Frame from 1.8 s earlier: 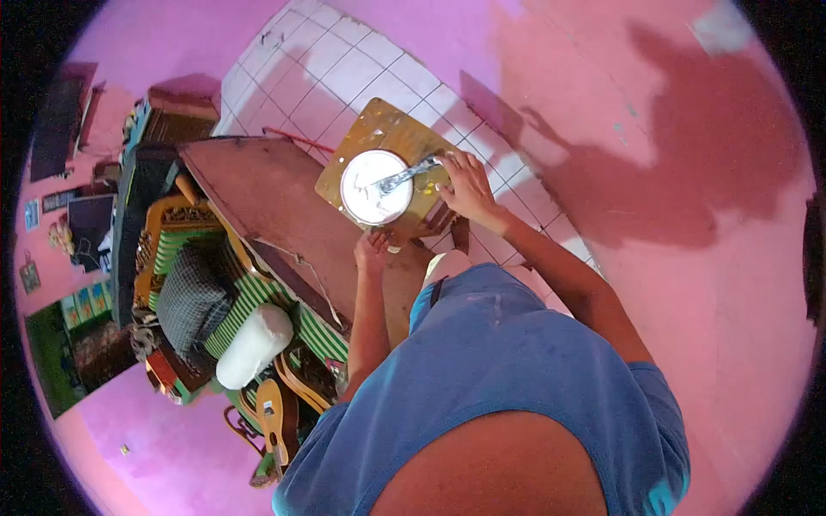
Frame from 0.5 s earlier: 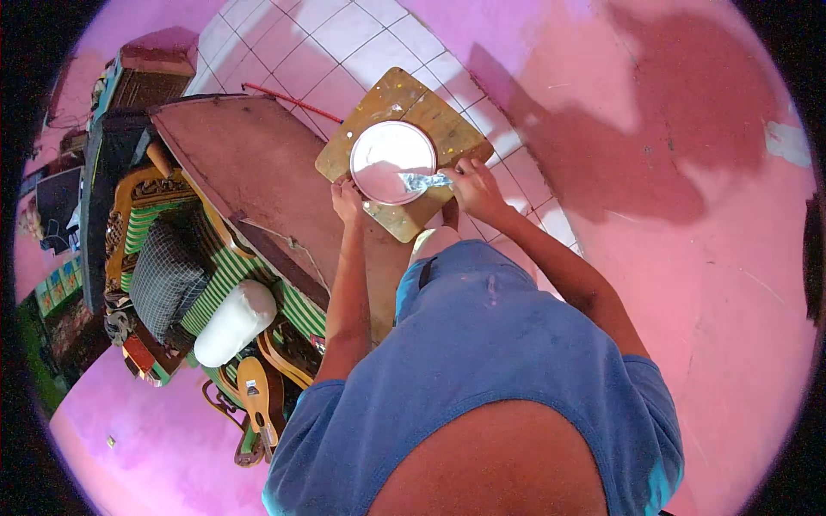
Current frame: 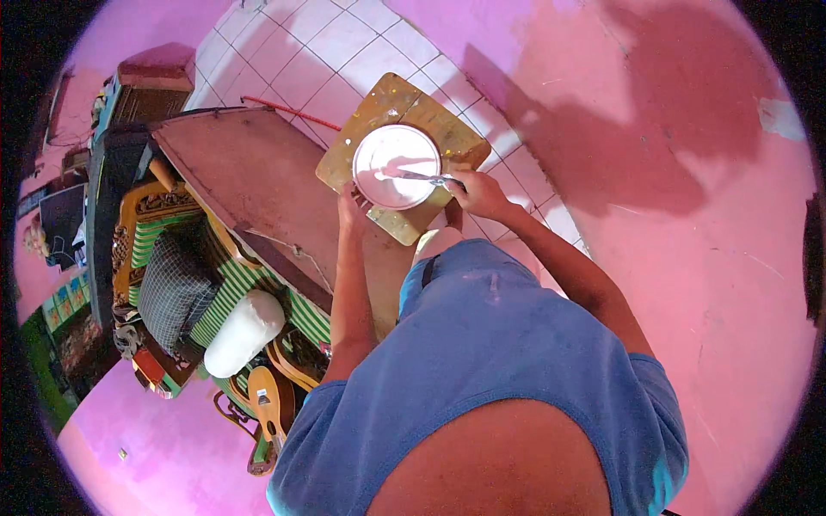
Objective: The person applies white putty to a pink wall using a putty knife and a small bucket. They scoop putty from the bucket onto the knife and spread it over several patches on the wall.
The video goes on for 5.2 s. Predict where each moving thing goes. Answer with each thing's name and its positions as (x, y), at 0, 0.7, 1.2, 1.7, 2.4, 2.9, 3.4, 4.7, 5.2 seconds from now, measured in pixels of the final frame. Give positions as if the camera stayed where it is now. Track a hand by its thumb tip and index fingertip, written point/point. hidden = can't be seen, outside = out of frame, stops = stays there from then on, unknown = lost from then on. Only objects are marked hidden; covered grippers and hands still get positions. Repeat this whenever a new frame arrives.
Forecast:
round white lid with putty: (396, 166) (419, 159) (456, 137) (492, 126) (504, 144) (524, 156) (559, 177) (593, 260) (597, 232)
metal putty knife: (431, 178) (474, 175) (527, 171) (533, 180) (541, 194) (560, 213) (597, 237) (667, 272) (678, 284)
left hand: (345, 181)/(360, 177) (374, 168)/(393, 159) (406, 135)/(430, 129) (447, 126)/(468, 119) (455, 141)/(482, 136) (475, 139)/(510, 139) (526, 151)/(560, 161) (642, 227)/(634, 250) (632, 188)/(632, 218)
right hand: (448, 185)/(452, 181) (499, 184)/(498, 165) (553, 184)/(544, 165) (550, 198)/(548, 179) (563, 205)/(553, 218) (584, 231)/(573, 246) (619, 257)/(603, 257) (679, 284)/(680, 267) (687, 297)/(690, 285)

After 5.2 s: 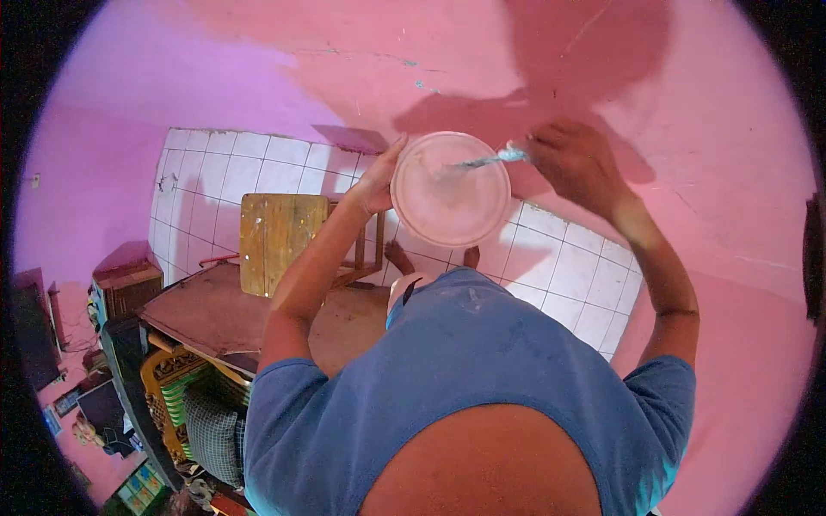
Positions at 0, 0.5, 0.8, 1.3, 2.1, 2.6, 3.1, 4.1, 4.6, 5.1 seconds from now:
round white lid with putty: (450, 188) (439, 159) (430, 146) (434, 144) (446, 153) (440, 144) (444, 142) (450, 149) (439, 147) (437, 156)
metal putty knife: (496, 159) (500, 158) (496, 145) (503, 134) (483, 126) (475, 149) (480, 152) (472, 143) (478, 164) (478, 171)
left hand: (405, 133)/(442, 151) (374, 126)/(414, 129) (356, 123)/(401, 112) (361, 137)/(404, 119) (400, 150)/(416, 117) (375, 144)/(419, 108) (380, 132)/(422, 106) (396, 140)/(429, 119) (377, 139)/(415, 116) (369, 147)/(401, 125)
right hand: (536, 160)/(520, 146) (538, 179)/(529, 158) (531, 166)/(522, 145) (547, 158)/(535, 137) (520, 142)/(519, 123) (512, 161)/(507, 139) (516, 163)/(507, 137) (506, 154)/(487, 132) (522, 174)/(498, 151) (526, 180)/(506, 156)

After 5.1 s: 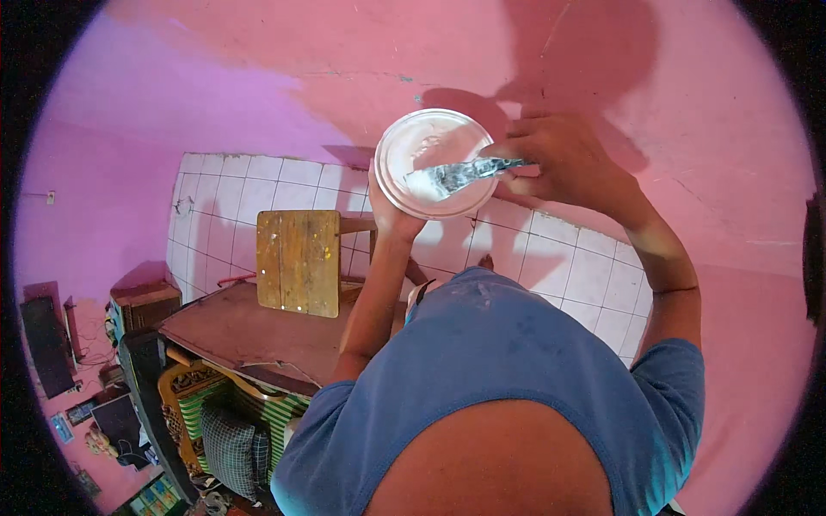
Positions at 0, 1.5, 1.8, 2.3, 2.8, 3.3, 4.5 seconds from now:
round white lid with putty: (436, 164) hidden (460, 174) (458, 170) (457, 172) (445, 176) hidden
metal putty knife: (470, 170) (476, 192) (466, 164) (464, 146) (465, 138) (464, 134) (520, 84)
right hand: (517, 175)/(494, 154) (500, 159)/(481, 160) (489, 139)/(480, 138) (491, 134)/(490, 126) (498, 128)/(489, 122) (498, 133)/(490, 120) (562, 104)/(550, 78)

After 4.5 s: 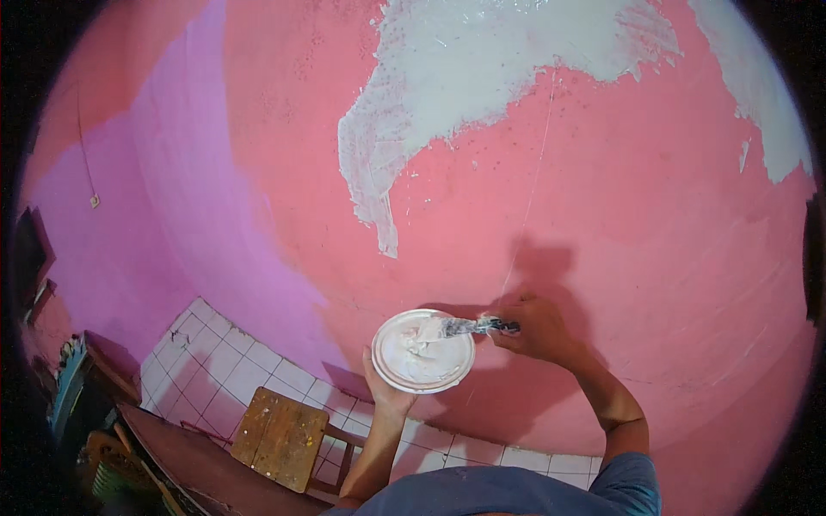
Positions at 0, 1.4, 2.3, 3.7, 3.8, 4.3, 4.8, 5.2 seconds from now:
round white lid with putty: hidden (379, 321) (375, 316) (374, 319) (374, 321) (386, 323) (351, 291) (356, 284)
metal putty knife: (471, 326) (421, 321) (422, 309) (432, 307) (438, 302) (437, 301) (420, 288) (414, 305)
right hand: (496, 335)/(489, 321) (454, 341)/(450, 320) (446, 330)/(447, 319) (454, 326)/(462, 321) (462, 322)/(470, 323) (456, 322)/(453, 328) (435, 319)/(439, 302) (434, 330)/(433, 313)

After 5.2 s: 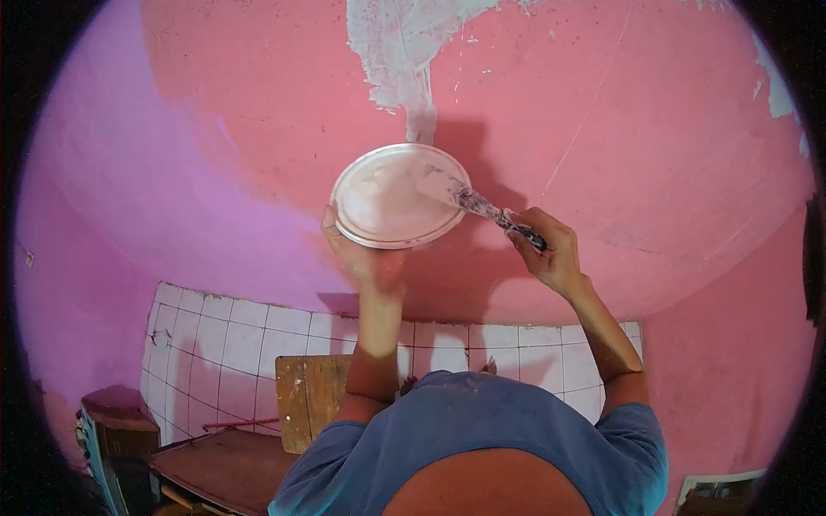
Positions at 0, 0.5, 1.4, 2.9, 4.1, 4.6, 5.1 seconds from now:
round white lid with putty: (400, 196) (387, 201) (408, 251) (430, 246) (402, 238) (387, 243) (385, 243)
metal putty knife: (484, 208) (492, 224) (510, 230) (484, 232) (457, 248) (486, 251) (485, 254)
left hand: (326, 209)/(364, 176) (323, 213)/(350, 186) (353, 226)/(385, 216) (381, 226)/(414, 218) (344, 240)/(372, 219) (334, 247)/(359, 228) (332, 248)/(357, 228)
right hand: (515, 234)/(513, 213) (523, 245)/(519, 231) (536, 213)/(531, 216) (510, 231)/(500, 236) (489, 248)/(483, 253) (510, 247)/(511, 256) (511, 251)/(509, 258)

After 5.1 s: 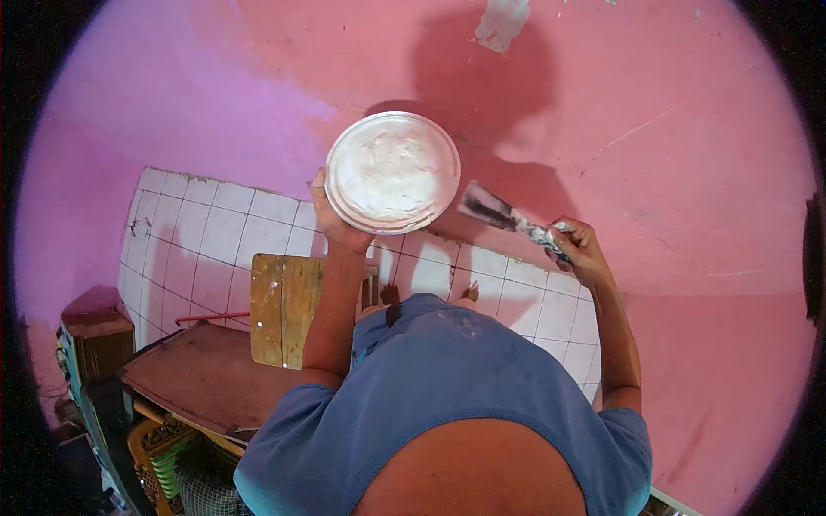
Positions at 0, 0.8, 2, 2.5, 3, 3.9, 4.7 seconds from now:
round white lid with putty: (392, 173) (405, 172) (409, 190) (410, 200) (424, 210) (436, 205) (434, 210)
metal putty knife: (516, 222) (470, 212) (523, 202) (514, 209) (512, 221) (503, 216) (492, 230)
left hand: (318, 171)/(358, 146) (326, 169)/(364, 145) (347, 167)/(388, 152) (356, 169)/(395, 163) (377, 162)/(411, 168) (388, 162)/(417, 167) (389, 170)/(419, 177)
right hand: (550, 232)/(544, 238) (518, 218)/(512, 223) (554, 204)/(558, 208) (546, 206)/(549, 211) (543, 209)/(544, 210) (534, 214)/(530, 216) (523, 226)/(518, 227)

